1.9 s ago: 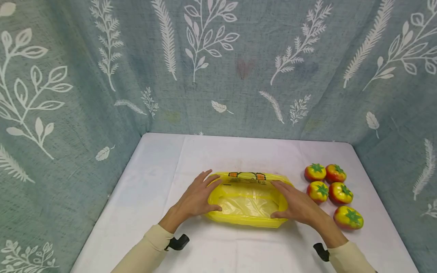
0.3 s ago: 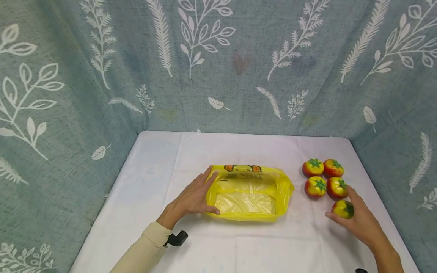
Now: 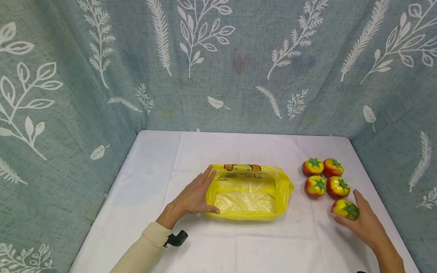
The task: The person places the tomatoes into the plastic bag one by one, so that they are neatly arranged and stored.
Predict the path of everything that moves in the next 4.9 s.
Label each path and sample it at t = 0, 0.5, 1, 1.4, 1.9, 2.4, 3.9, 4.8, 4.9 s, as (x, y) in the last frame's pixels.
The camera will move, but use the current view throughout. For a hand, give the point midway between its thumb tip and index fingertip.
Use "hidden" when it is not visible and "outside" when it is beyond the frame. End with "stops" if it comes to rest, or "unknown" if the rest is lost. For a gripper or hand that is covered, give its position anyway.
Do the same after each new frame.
yellow-red tomato: (345, 211) (344, 211) (345, 210) (345, 211) (344, 211) (345, 207) (302, 170) (254, 166) (250, 167)
right hand: (335, 200) (337, 204) (335, 204) (334, 205) (337, 206) (337, 203) (293, 169) (245, 166) (241, 166)

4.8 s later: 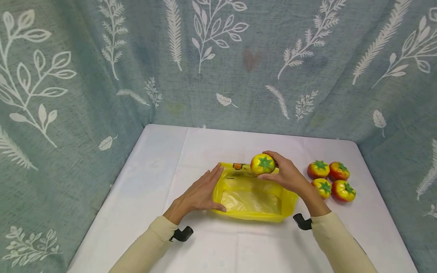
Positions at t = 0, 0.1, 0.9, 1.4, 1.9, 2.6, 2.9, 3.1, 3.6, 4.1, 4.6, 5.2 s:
yellow-red tomato: (263, 165) (259, 165) (235, 169) (231, 174) (231, 178) (229, 181) (229, 183) stops
right hand: (251, 165) (247, 165) (225, 169) (221, 176) (220, 178) (219, 182) (219, 183) (219, 183) (219, 183) (218, 180) (222, 176) (243, 174)

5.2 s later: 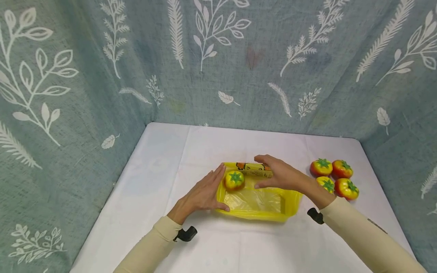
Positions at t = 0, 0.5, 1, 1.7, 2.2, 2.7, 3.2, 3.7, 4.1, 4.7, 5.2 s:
yellow-red tomato: (346, 190) (346, 190) (346, 190) (346, 190) (346, 190) (346, 190) (347, 190) (347, 189) (348, 189) (354, 180) (343, 172)
right hand: (246, 172) (273, 183) (306, 182) (350, 180) (354, 184) (349, 187) (343, 186) (340, 186) (342, 186) (346, 179) (335, 170)

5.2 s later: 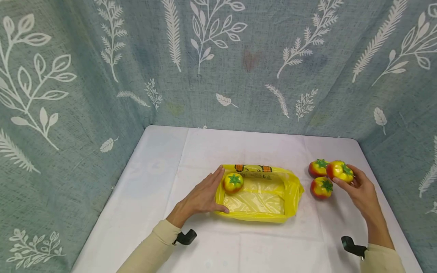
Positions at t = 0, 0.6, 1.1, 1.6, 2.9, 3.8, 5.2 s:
yellow-red tomato: (339, 172) (311, 162) (281, 160) (260, 167) (253, 181) stops
right hand: (333, 170) (304, 160) (273, 159) (251, 166) (243, 181) stops

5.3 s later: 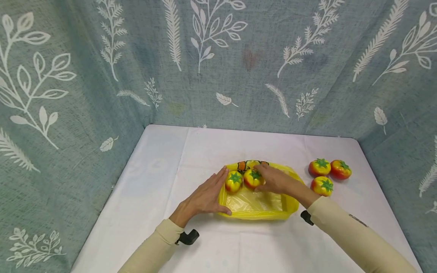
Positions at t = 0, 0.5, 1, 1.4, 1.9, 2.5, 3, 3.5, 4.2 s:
right hand: (246, 178) (248, 175) (257, 175) (268, 173) (291, 173) (325, 174) (322, 180) (316, 182) (311, 182)

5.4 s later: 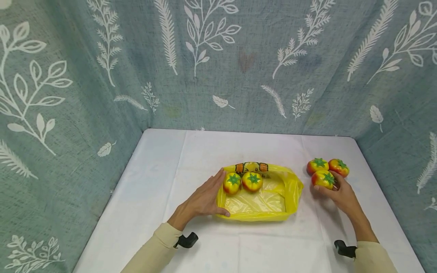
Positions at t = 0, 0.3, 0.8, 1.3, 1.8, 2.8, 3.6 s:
yellow-red tomato: (324, 180) (325, 174) (322, 167) (309, 163) (290, 164) (275, 173) (273, 177)
right hand: (314, 178) (315, 171) (312, 164) (300, 161) (280, 163) (265, 172) (262, 176)

